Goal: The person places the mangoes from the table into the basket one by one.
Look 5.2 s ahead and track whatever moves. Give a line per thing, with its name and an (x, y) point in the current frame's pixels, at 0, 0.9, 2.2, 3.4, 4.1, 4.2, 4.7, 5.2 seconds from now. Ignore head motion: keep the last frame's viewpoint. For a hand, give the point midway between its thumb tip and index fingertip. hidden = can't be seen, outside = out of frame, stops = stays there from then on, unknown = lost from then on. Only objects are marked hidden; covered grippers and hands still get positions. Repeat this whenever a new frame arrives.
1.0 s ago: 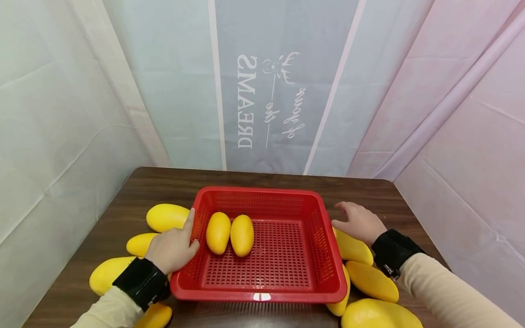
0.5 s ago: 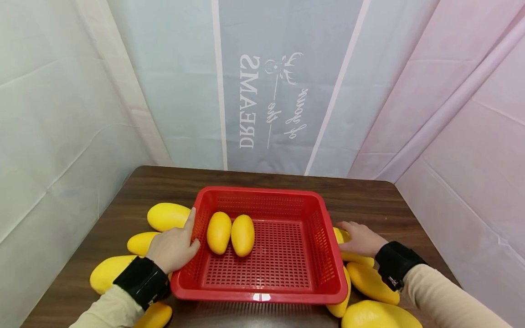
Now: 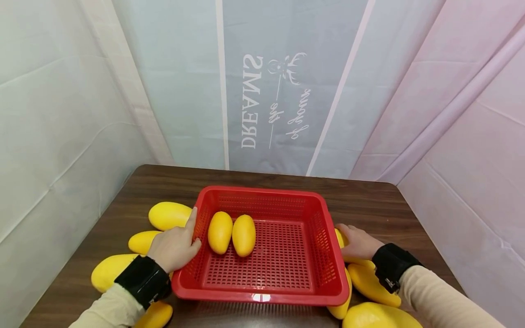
long curved yellow mango: (351, 251) (351, 249) (354, 227) (336, 213) (309, 213) (303, 214) (286, 218) (275, 224)
right hand: (337, 245) (336, 245) (350, 218) (332, 195) (304, 192) (299, 193) (283, 197) (273, 203)

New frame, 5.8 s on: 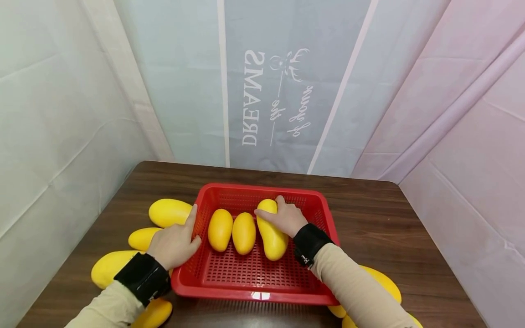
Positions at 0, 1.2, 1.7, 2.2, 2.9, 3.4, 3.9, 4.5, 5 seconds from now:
right hand: (270, 208) (269, 215) (269, 217) (279, 212) (298, 207) (311, 212) (330, 223) (354, 252) (362, 268)

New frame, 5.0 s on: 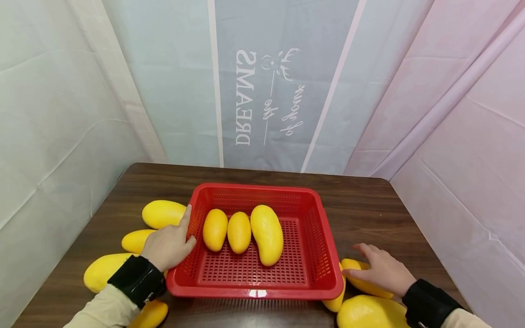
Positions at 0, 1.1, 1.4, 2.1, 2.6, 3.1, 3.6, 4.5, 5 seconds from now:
small golden-yellow mango: (366, 280) (364, 277) (364, 276) (366, 255) (363, 232) (350, 223) (331, 215) (297, 208) (292, 213)
right hand: (355, 263) (360, 277) (359, 279) (362, 258) (358, 235) (346, 215) (327, 207) (294, 196) (289, 201)

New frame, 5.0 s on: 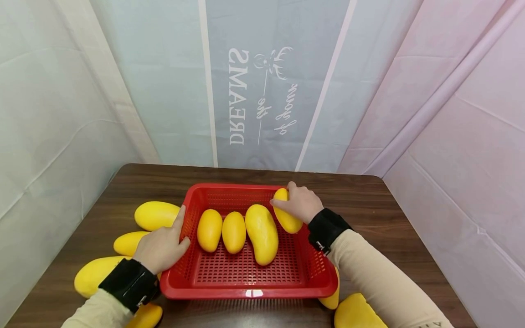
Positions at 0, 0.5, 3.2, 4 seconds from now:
small golden-yellow mango: (287, 211) (286, 216) (287, 225) (286, 227)
right hand: (284, 200) (283, 201) (284, 213) (283, 214)

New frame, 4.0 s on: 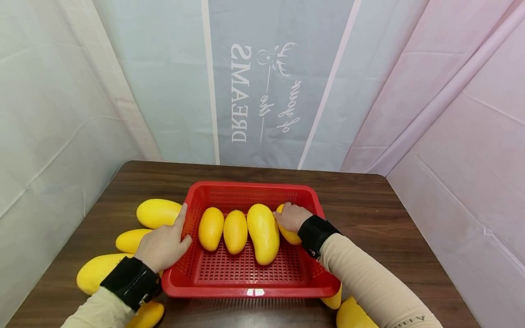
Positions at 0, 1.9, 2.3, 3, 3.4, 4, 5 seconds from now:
right hand: (285, 213) (286, 218) (287, 218) (295, 223) (308, 225) (325, 234) (352, 293)

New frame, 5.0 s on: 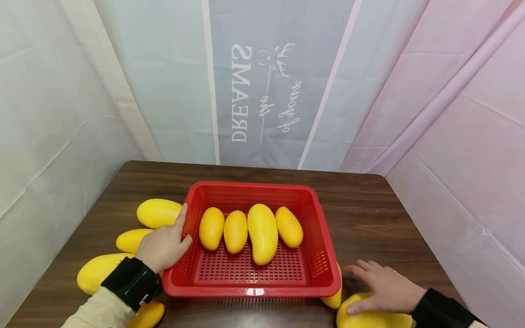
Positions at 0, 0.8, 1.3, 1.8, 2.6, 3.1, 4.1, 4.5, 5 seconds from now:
large plump yellow mango: (372, 313) (370, 316) (370, 313) (373, 299) (372, 264) (359, 241) (305, 224) (284, 225) (255, 227)
right hand: (352, 292) (359, 320) (362, 320) (372, 305) (366, 260) (356, 235) (306, 226) (283, 227) (257, 230)

